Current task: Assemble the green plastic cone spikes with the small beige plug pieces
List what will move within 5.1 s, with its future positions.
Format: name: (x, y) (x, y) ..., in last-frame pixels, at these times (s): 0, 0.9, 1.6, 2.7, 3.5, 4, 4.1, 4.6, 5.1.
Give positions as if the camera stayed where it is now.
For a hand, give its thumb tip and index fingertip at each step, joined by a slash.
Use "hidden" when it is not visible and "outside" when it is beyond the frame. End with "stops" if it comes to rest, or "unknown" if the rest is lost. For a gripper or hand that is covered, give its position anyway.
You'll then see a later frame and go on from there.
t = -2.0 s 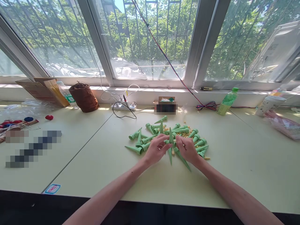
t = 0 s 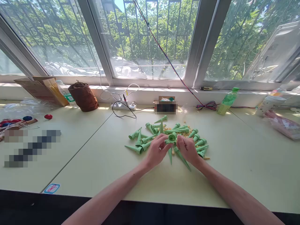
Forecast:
left hand: (173, 143)/(173, 141) (172, 143)/(175, 142) (168, 136)/(167, 146) (175, 145)/(172, 141) (169, 137)/(174, 150) (173, 144)/(176, 144) (174, 146)/(176, 142) (172, 141)/(171, 139) (171, 139)/(170, 150)

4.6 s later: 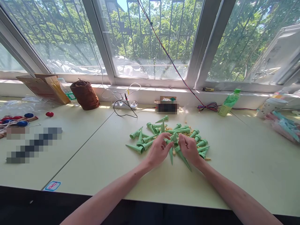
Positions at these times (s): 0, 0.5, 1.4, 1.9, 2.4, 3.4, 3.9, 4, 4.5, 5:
green plastic cone spike: (174, 138) (173, 143) (172, 139) (170, 142) (172, 141) (173, 139) (172, 139) (171, 139) (171, 139) (170, 144)
left hand: (173, 141)/(172, 139) (172, 139)/(171, 150) (176, 145)/(173, 141) (168, 135)/(172, 151) (172, 141)/(171, 147) (174, 142)/(174, 140) (174, 143)/(172, 145) (175, 142)/(172, 146) (174, 142)/(169, 148) (173, 143)/(171, 150)
right hand: (180, 136)/(182, 147) (177, 138)/(181, 147) (178, 137)/(182, 149) (176, 139)/(179, 149) (177, 139)/(181, 149) (178, 136)/(182, 148) (176, 138)/(180, 148) (176, 138)/(181, 148) (175, 140)/(180, 148) (174, 144)/(180, 152)

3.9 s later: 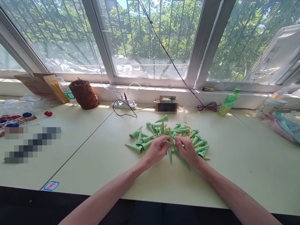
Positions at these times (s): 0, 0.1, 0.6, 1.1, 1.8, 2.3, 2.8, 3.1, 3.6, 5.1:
left hand: (173, 142)/(171, 145) (174, 142)/(172, 145) (174, 142)/(168, 148) (172, 143)/(170, 150) (173, 143)/(169, 151) (171, 148)/(174, 144) (173, 147)/(176, 145) (175, 146)/(169, 152) (173, 144)/(171, 149) (173, 142)/(175, 148)
right hand: (175, 138)/(180, 148) (175, 138)/(180, 147) (174, 140)/(179, 148) (174, 144)/(179, 152) (174, 142)/(180, 151) (175, 140)/(180, 148) (175, 139)/(181, 148) (175, 139)/(181, 148) (174, 140)/(180, 149) (170, 144)/(179, 150)

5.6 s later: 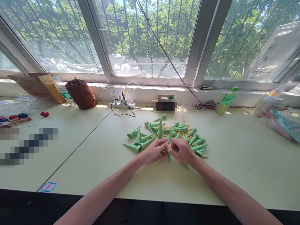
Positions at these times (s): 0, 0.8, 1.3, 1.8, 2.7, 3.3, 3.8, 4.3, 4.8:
green plastic cone spike: (170, 137) (170, 137) (172, 137) (170, 140) (166, 139) (162, 142) hidden hidden hidden
left hand: (171, 142)/(171, 150) (171, 143)/(172, 150) (172, 143)/(171, 149) (171, 139)/(172, 142) (169, 144)/(164, 145) (164, 143)/(162, 145) (166, 143)/(158, 151) (172, 155)/(164, 162) (172, 152)/(164, 160)
right hand: (168, 145)/(177, 150) (167, 146)/(177, 150) (167, 146)/(178, 150) (173, 139)/(180, 148) (175, 135)/(181, 145) (173, 139)/(178, 148) (173, 136)/(175, 141) (172, 146)/(173, 147) (173, 149)/(173, 151)

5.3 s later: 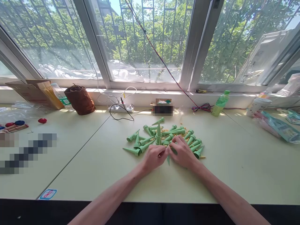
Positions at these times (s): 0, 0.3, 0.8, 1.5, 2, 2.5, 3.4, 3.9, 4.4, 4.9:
left hand: (167, 149)/(160, 158) (160, 142)/(158, 147) (162, 141)/(159, 141) (165, 142)/(159, 149) (164, 141)/(159, 148) (162, 137)/(157, 145) (163, 140)/(163, 143) stops
right hand: (170, 148)/(171, 151) (171, 144)/(170, 146) (173, 142)/(170, 142) (174, 142)/(170, 141) (175, 140)/(172, 139) (177, 139)/(174, 138) (174, 142)/(170, 141) (175, 142)/(172, 141) (175, 143)/(172, 143) (174, 144)/(171, 145)

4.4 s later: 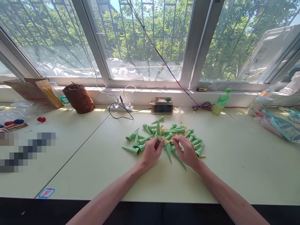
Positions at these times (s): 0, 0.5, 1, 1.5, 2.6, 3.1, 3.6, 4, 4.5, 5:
right hand: (175, 142)/(172, 142) (173, 143)/(171, 144) (172, 144)/(169, 143) (171, 144)/(168, 144) stops

